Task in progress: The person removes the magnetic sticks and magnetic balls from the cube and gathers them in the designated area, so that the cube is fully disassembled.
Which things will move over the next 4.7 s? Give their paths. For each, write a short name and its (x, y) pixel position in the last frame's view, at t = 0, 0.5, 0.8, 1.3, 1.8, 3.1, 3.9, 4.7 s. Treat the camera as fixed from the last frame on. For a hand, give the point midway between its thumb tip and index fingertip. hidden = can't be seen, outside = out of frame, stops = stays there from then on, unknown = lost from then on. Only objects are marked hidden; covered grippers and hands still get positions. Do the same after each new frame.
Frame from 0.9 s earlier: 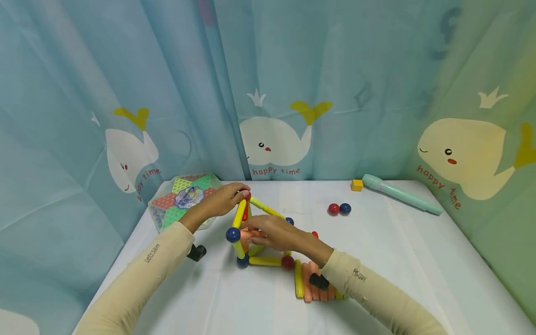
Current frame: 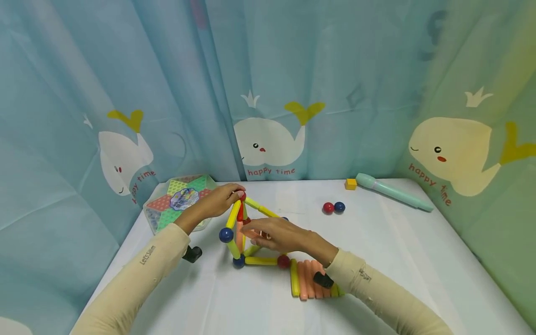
long pink magnetic stick: (252, 234) (271, 232) (287, 229) (330, 242) (357, 268) (346, 277) stops
right hand: (257, 238) (273, 226) (294, 229) (335, 244) (359, 268) (352, 263) (310, 223) (283, 217)

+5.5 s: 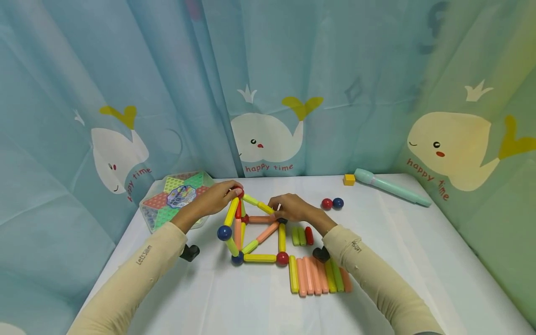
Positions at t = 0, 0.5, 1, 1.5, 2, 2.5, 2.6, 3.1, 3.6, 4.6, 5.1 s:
long yellow magnetic stick: (266, 208) (270, 208) (272, 207) (275, 205) (280, 201) (299, 209) (307, 215) (358, 261) (353, 272) stops
right hand: (280, 215) (282, 215) (284, 213) (286, 210) (290, 208) (304, 202) (312, 209) (360, 252) (356, 260) (278, 197) (258, 202)

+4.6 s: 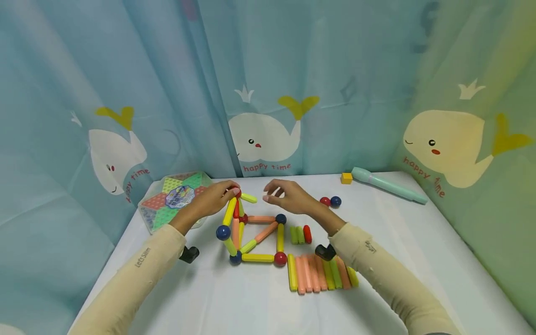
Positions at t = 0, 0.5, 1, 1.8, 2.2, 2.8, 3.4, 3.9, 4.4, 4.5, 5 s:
short light green magnetic stick: (249, 198) (250, 198) (253, 196) (299, 214) (319, 232) (314, 234) stops
blue magnetic ball: (223, 233) (223, 233) (223, 233) (223, 233) (223, 233) (223, 233) (223, 233) (223, 233) (223, 236) (223, 237) (241, 242)
long light green magnetic stick: (229, 247) (229, 247) (229, 247) (229, 247) (229, 247) (229, 247) (229, 247) (229, 247) (232, 250) (232, 251) (247, 256)
long yellow magnetic stick: (229, 212) (229, 212) (229, 212) (229, 212) (229, 212) (229, 212) (229, 212) (229, 212) (225, 215) (225, 216) (225, 227)
left hand: (250, 192) (252, 192) (251, 192) (251, 194) (251, 194) (251, 194) (251, 194) (250, 193) (242, 195) (239, 196) (229, 211)
right hand: (276, 197) (256, 202) (257, 200) (305, 217) (325, 235) (321, 237) (321, 228) (294, 255) (288, 245) (288, 242) (284, 225)

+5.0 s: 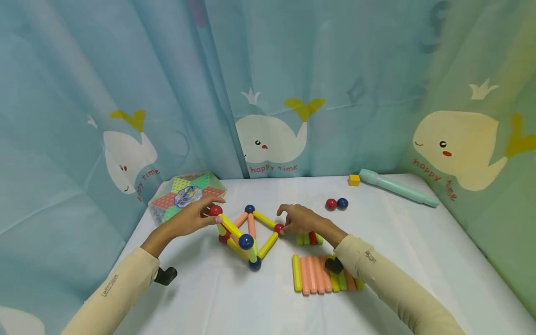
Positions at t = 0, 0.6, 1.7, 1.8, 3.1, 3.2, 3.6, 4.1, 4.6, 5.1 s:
blue magnetic ball: (245, 241) (268, 236) (269, 231) (270, 231) (314, 214) (326, 209) (362, 199) (366, 199) (356, 202) (352, 202)
long light green magnetic stick: (251, 255) (268, 250) (269, 241) stops
long yellow magnetic stick: (230, 226) (243, 235) stops
left hand: (235, 211) (243, 235) (246, 236) (247, 237) (246, 240) (246, 239) (244, 238) (240, 239) stops
right hand: (289, 225) (289, 215) (273, 238) (274, 238) (321, 218) (333, 212) (367, 200) (372, 200) (364, 203) (363, 204)

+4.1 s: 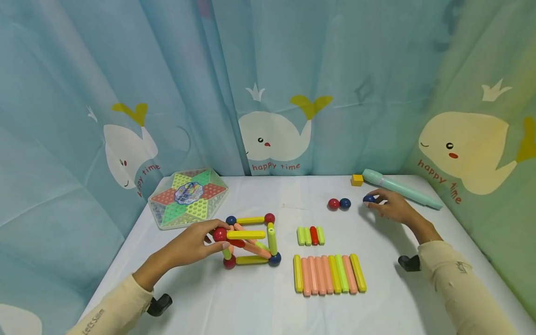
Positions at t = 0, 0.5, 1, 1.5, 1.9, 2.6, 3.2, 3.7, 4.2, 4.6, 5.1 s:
blue magnetic ball: (369, 200) (359, 202) stops
long light green magnetic stick: (272, 240) (272, 240) (272, 240) (272, 240) (272, 240) (271, 242) (285, 237) (330, 239) (372, 261) (369, 269) (364, 273)
right hand: (375, 201) (367, 204) (366, 205) (368, 205) (355, 202) (284, 251) (295, 246) (336, 237) (375, 259) (373, 267) (371, 271)

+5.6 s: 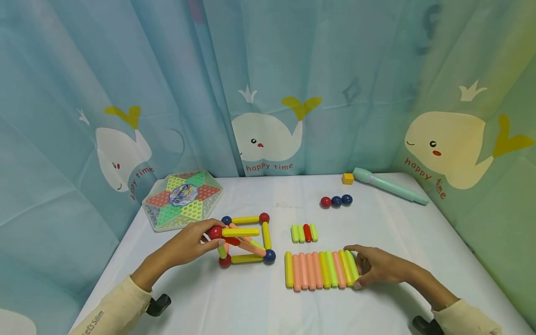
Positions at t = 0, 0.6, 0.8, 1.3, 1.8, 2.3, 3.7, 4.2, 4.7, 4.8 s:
long yellow magnetic stick: (240, 233) (240, 233) (240, 233) (240, 233) (239, 230) (253, 226) (359, 262) (357, 266) stops
right hand: (359, 266) (357, 263) (353, 248) (271, 230) (239, 234) (252, 228) (363, 264) (362, 266) (366, 263) (368, 260)

